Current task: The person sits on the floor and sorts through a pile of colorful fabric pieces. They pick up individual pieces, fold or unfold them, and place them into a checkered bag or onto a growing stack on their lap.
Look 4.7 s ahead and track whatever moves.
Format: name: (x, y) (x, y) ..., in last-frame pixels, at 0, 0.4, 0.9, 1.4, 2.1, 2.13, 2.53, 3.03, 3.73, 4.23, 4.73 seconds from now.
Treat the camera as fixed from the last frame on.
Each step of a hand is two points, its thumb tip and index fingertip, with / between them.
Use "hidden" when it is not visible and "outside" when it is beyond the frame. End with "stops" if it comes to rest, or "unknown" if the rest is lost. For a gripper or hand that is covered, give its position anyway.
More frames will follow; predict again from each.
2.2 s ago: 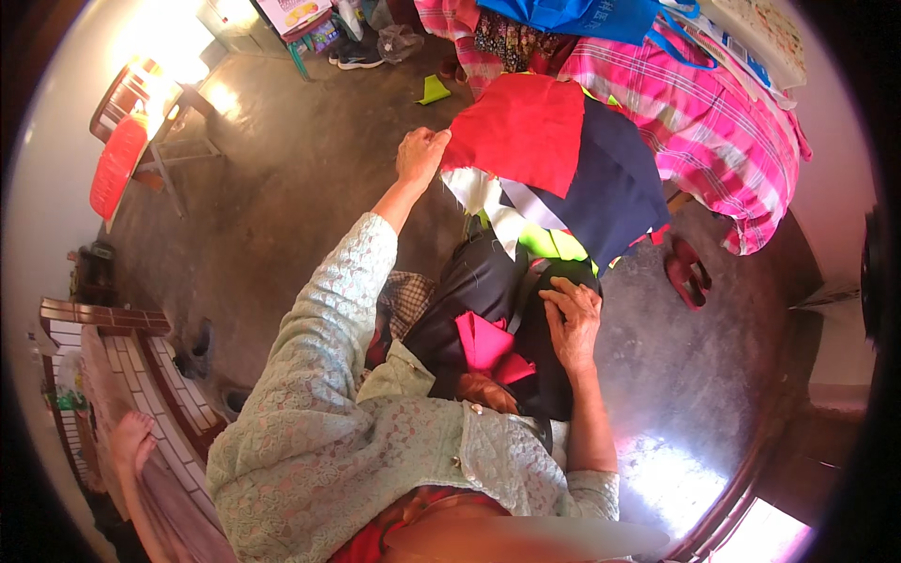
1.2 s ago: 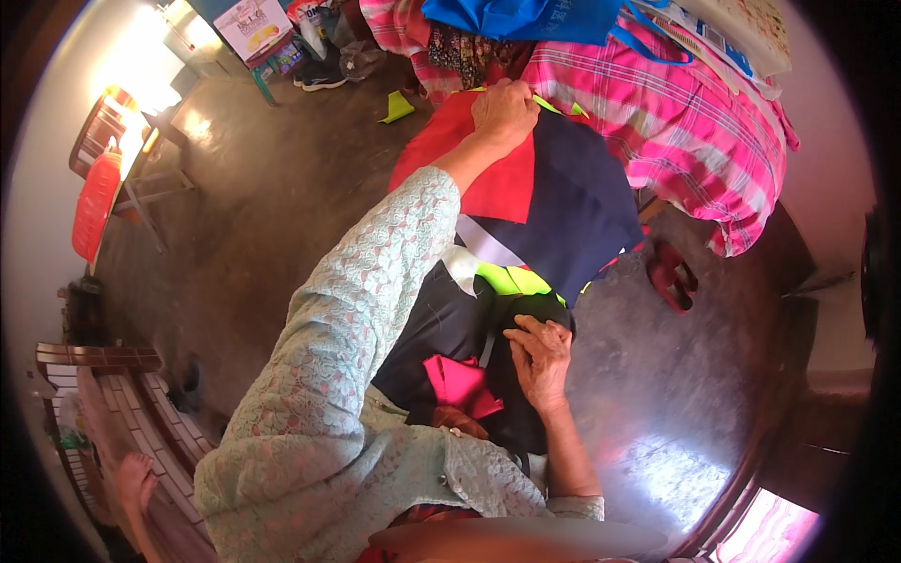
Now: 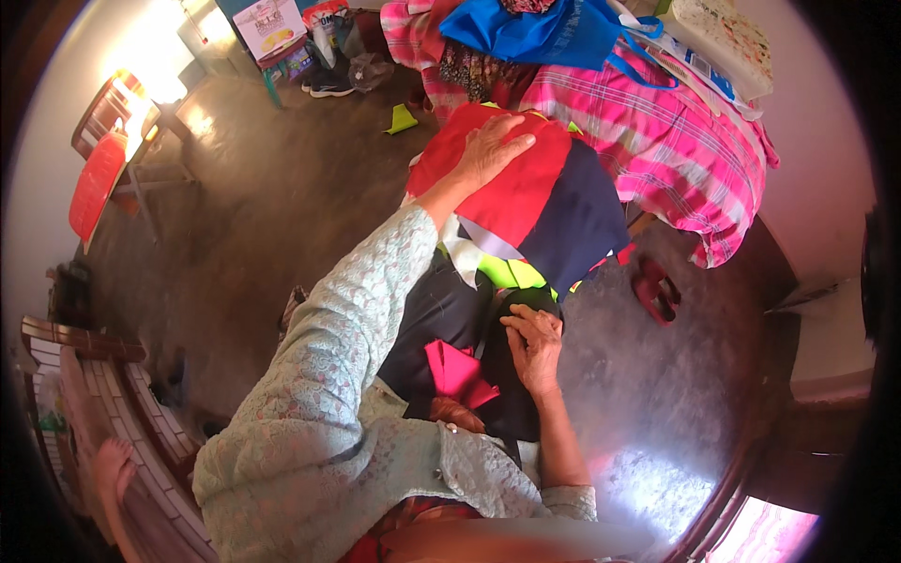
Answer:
red fabric piece: (496, 172) (490, 195) stops
bright pink fabric piece: (456, 372) (456, 372) (456, 372) (475, 388) (453, 366) (453, 365) (456, 377) (489, 346) (501, 330) (554, 325) (552, 327)
left hand: (533, 149)/(524, 123) (453, 276)/(452, 253) (446, 367)/(452, 339) (475, 390)/(475, 379) (450, 341)/(450, 340) (450, 341)/(449, 341) (460, 376)/(454, 355) (454, 325)/(451, 318) (447, 308)/(442, 295) (476, 398)/(496, 387) (465, 372)/(469, 360)
right hand: (512, 330)/(510, 320) (515, 329)/(512, 319) (518, 323)/(516, 314) (525, 323)/(520, 312) (447, 388)/(466, 328) (449, 384)/(469, 326) (462, 375)/(460, 349) (538, 348)/(537, 338) (578, 336)/(569, 323) (594, 336)/(588, 319) (593, 334)/(584, 317)

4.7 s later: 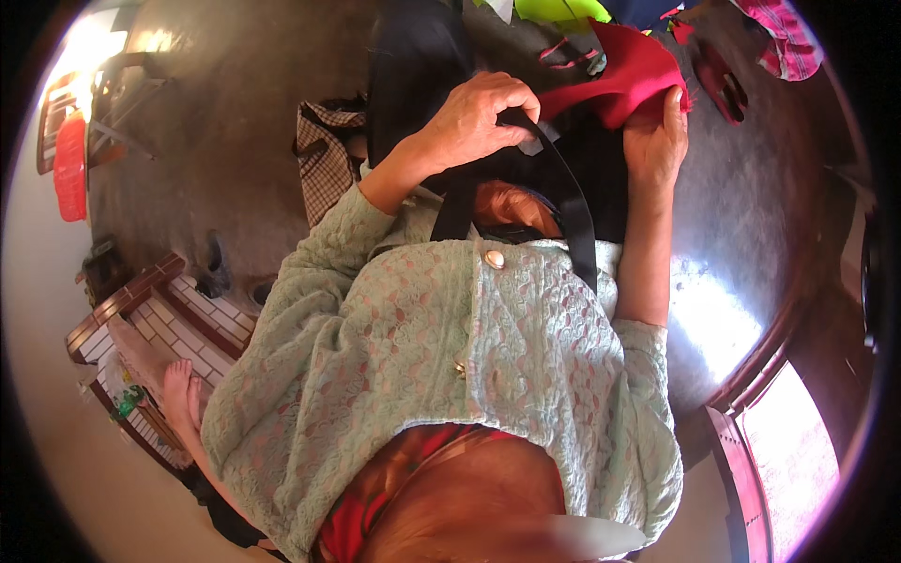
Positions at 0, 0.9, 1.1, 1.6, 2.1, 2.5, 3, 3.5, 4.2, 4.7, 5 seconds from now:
bright pink fabric piece: (626, 75) (618, 82) (620, 82) outside outside outside outside outside outside outside outside
checkered bag: (329, 152) (329, 152) (329, 152) (329, 152) (329, 152) (329, 152) (329, 152) (329, 152) (329, 152) (329, 152) (354, 155)
left hand: (520, 132)/(524, 114) (467, 67)/(462, 52) (474, 65)/(466, 56) (477, 65)/(470, 56) (482, 64)/(474, 58) (484, 63)/(476, 59) (474, 31)/(469, 18) (554, 21)/outside (555, 21)/outside (321, 91)/(306, 74) (350, 176)/(338, 162)

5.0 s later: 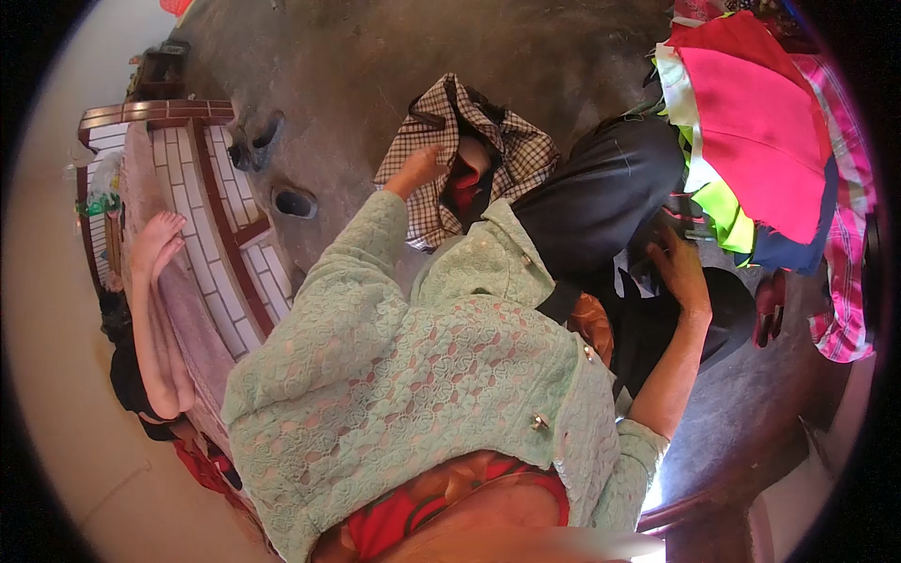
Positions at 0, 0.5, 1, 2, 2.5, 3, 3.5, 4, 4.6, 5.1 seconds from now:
checkered bag: (465, 155) (462, 154) (466, 158) (446, 127) outside (570, 25) stops
left hand: (445, 168)/(443, 147) (498, 186)/(497, 169) (510, 202)/(495, 180) (442, 108)/(427, 91) outside (597, 99)/(597, 79) (412, 212)/(411, 206) (447, 176)/(441, 157) (452, 176)/(444, 161) (453, 171)/(441, 165)
right hand: (654, 248)/(657, 229) (652, 250)/(656, 238) (647, 255)/(651, 243) (644, 254)/(651, 236) (644, 251)/(653, 232) (647, 254)/(653, 240) (652, 248)/(656, 240) (656, 260)/(659, 249) (661, 296)/(666, 287) (658, 298)/(664, 287)

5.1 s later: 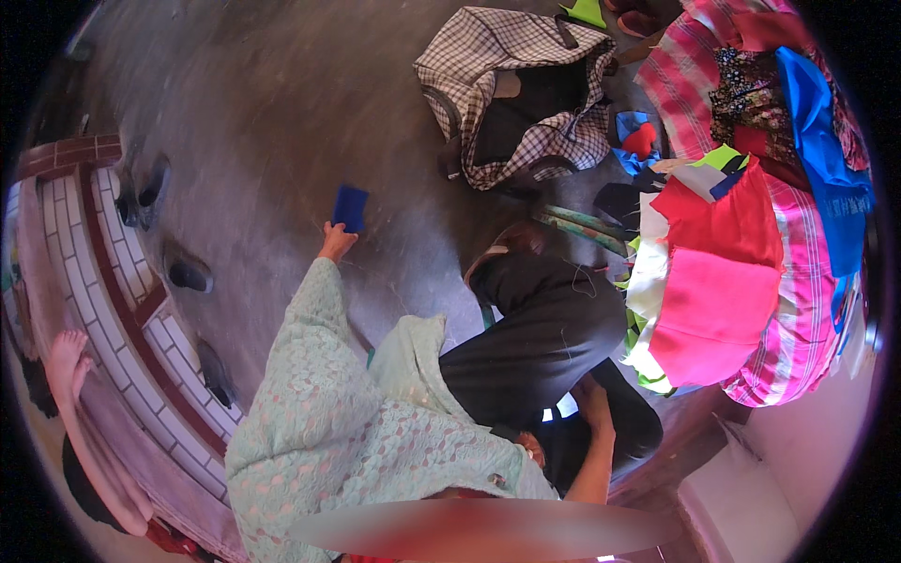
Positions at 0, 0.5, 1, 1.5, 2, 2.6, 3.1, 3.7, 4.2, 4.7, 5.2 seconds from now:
bright pink fabric piece: (712, 317) (712, 317) (712, 317) (712, 317) (712, 317) (712, 317) (712, 317) (712, 317) (716, 292) (720, 282) (722, 292)
small blue fabric piece: (349, 208) (354, 203) (521, 225) (654, 412) (652, 402) (646, 392) (640, 389) (796, 348) (746, 331) (756, 308) (761, 330)
left hand: (355, 235)/(342, 224) (367, 215)/(360, 205) (498, 201)/(505, 185) (630, 398)/(644, 392) (626, 386)/(643, 371) (628, 384)/(625, 372) (636, 369)/(634, 365) (813, 343)/(812, 317) (696, 347)/(734, 328) (735, 312)/(735, 294) (746, 315)/(733, 293)
right hand: (571, 385)/(576, 372) (567, 380)/(572, 363) (567, 367)/(567, 354) (660, 409)/(653, 363) (665, 380)/(664, 372) (652, 384)/(657, 366) (631, 387)/(655, 361) (630, 368)/(630, 351) (629, 371)/(627, 355) (686, 376)/(692, 373) (703, 374)/(699, 375)

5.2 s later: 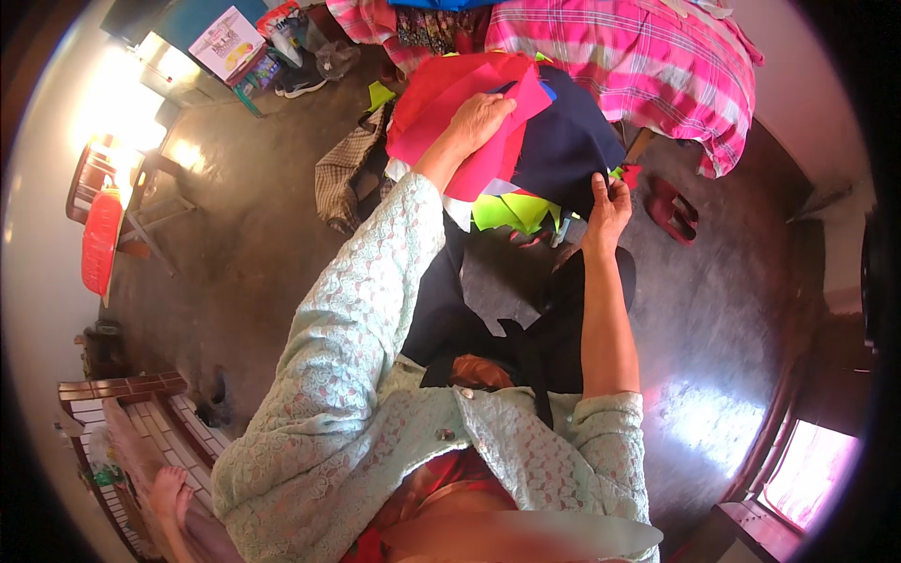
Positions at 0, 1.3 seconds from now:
bright pink fabric piece: (479, 124) (467, 142)
small blue fabric piece: (542, 91) (483, 90)
navy fabric piece: (570, 141) (539, 116)
left hand: (513, 105)/(506, 113) (514, 128)/(510, 109)
right hand: (595, 172)/(600, 178) (536, 148)/(546, 149)

